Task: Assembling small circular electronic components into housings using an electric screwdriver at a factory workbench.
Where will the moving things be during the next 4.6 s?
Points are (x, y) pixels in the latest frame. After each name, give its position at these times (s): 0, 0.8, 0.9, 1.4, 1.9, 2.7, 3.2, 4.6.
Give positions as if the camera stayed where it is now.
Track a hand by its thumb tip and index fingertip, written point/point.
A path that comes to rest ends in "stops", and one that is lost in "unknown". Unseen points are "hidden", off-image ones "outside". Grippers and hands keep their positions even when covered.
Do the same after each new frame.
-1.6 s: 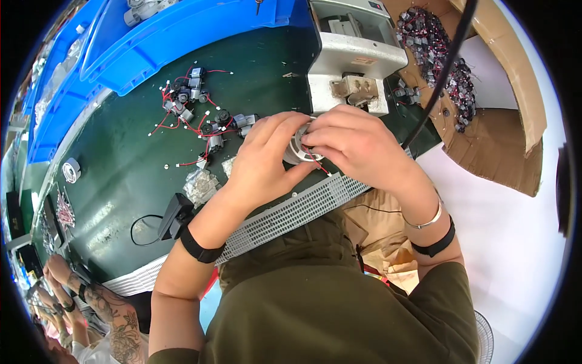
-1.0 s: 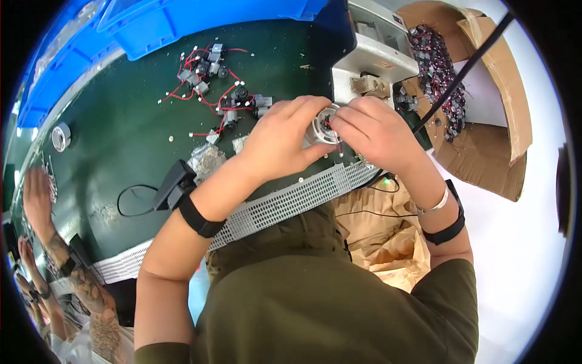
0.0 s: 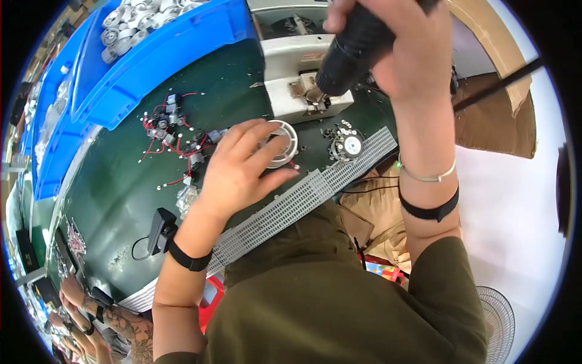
black electric screwdriver: (368, 38) (391, 43) (397, 46) (375, 51) (378, 51) (378, 67) (374, 35) (368, 15)
round white plastic housing: (277, 144) (277, 143) (278, 142) (281, 139) (285, 139) (290, 141) (288, 141) hidden
small motor with red wires: (217, 136) (217, 136) (217, 136) (217, 136) (217, 136) (217, 136) (217, 136) (220, 120)
left hand: (284, 169)/(283, 137) (274, 167)/(273, 143) (275, 168)/(274, 145) (282, 164)/(275, 145) (283, 164)/(278, 145) (285, 167)/(281, 146) (291, 167)/(281, 145) (144, 55)/(145, 42)
right hand: outside (354, 17)/outside (362, 30)/(364, 8) (312, 9)/outside (338, 6)/outside (347, 41)/(306, 26) (292, 49)/outside (219, 151)/(208, 131)

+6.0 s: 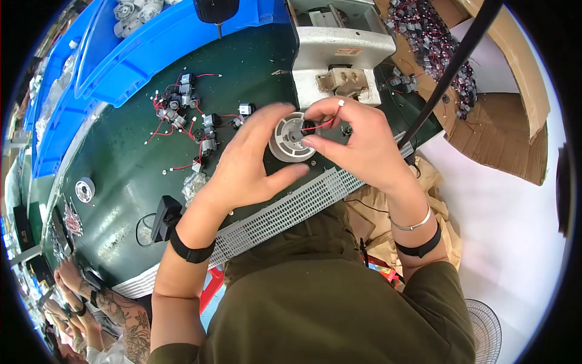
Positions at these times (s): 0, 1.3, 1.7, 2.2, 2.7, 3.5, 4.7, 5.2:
black electric screwdriver: (216, 9) (406, 33) (426, 55) (438, 56) (418, 66) (402, 76) (234, 2) (234, 2)
round white plastic housing: (295, 136) (293, 137) (293, 139) (290, 140) (300, 136) (306, 141) (92, 182) (92, 182)
small motor with red wires: (308, 126) (290, 136) (291, 138) (288, 139) (298, 135) (305, 139) hidden hidden
left hand: (304, 167)/(289, 115) (293, 161)/(296, 136) (293, 162)/(296, 137) (291, 162)/(294, 136) (301, 161)/(300, 136) (306, 165)/(303, 142) (69, 92)/(59, 80) (145, 33)/(143, 22)

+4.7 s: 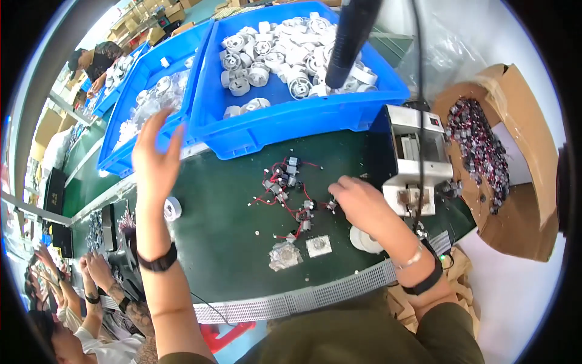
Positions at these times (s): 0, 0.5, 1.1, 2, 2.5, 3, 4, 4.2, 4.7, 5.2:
black electric screwdriver: (353, 36) (353, 36) (353, 36) (353, 36) (353, 36) (353, 36) (353, 36) (345, 85) (452, 170) (444, 171)
round white plastic housing: hidden (243, 94) (371, 233) (368, 236) (367, 233) (370, 233) (370, 233) (370, 234) (366, 229) (364, 230)
small motor with red wires: (335, 197) (342, 214) (409, 210) (366, 234) (366, 230) (369, 229) (368, 231) (368, 232) (363, 227) (361, 229)
left hand: (179, 129)/(169, 111) (242, 95)/(241, 82) (371, 253)/(375, 221) (366, 249)/(374, 213) (366, 248)/(372, 213) (364, 246)/(373, 212) (362, 250)/(371, 233) (361, 249)/(370, 237) (358, 244)/(365, 231) (357, 245)/(365, 232)
right hand: (342, 199)/(334, 191) (350, 211)/(341, 199) (414, 224)/(410, 199) (378, 239)/(371, 235) (382, 241)/(372, 233) (385, 236)/(377, 232) (392, 131)/(422, 97) (361, 36)/(349, 21) (462, 170)/(468, 135) (457, 172)/(465, 141)

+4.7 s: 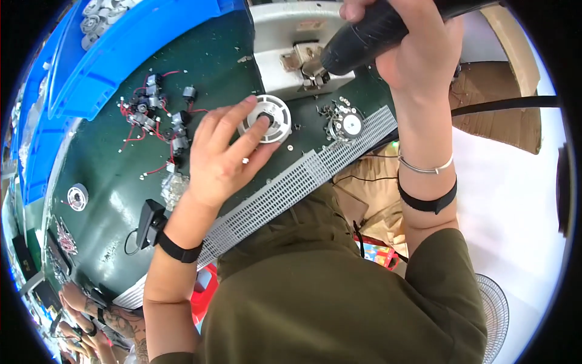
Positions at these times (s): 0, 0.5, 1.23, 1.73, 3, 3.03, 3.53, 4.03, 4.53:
black electric screwdriver: (382, 29) (371, 36) (355, 46) hidden (294, 11) (294, 6) outside stops
round white plastic housing: (267, 119) (268, 121) (264, 122) (258, 130) (160, 128) (132, 133) (103, 168) (80, 205) (64, 241)
round white plastic housing: hidden hidden hidden hidden hidden hidden hidden (101, 38) (281, 123)
small motor with red wires: (266, 119) (264, 122) (268, 119) (269, 119) (164, 125) (132, 133) hidden hidden hidden
small motor with red wires: (189, 93) (189, 93) (189, 93) (189, 93) (189, 93) (189, 93) (200, 89) (203, 105) (305, 74)
left hand: (265, 143)/(263, 121) (265, 145)/(264, 123) (275, 141)/(268, 120) (276, 141)/(267, 123) (181, 137)/(146, 117) (148, 144)/(115, 132) unknown

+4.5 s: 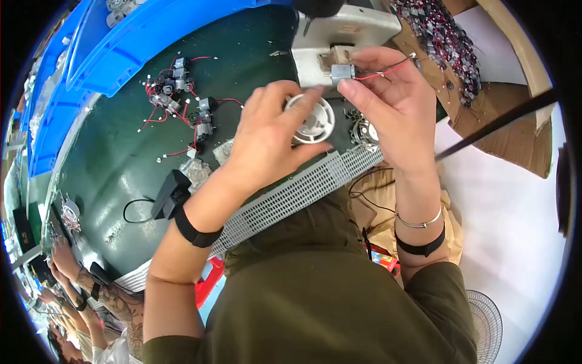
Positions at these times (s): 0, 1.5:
small motor with red wires: (343, 74) (305, 118)
left hand: (316, 146)/(317, 96) (300, 144)/(300, 118)

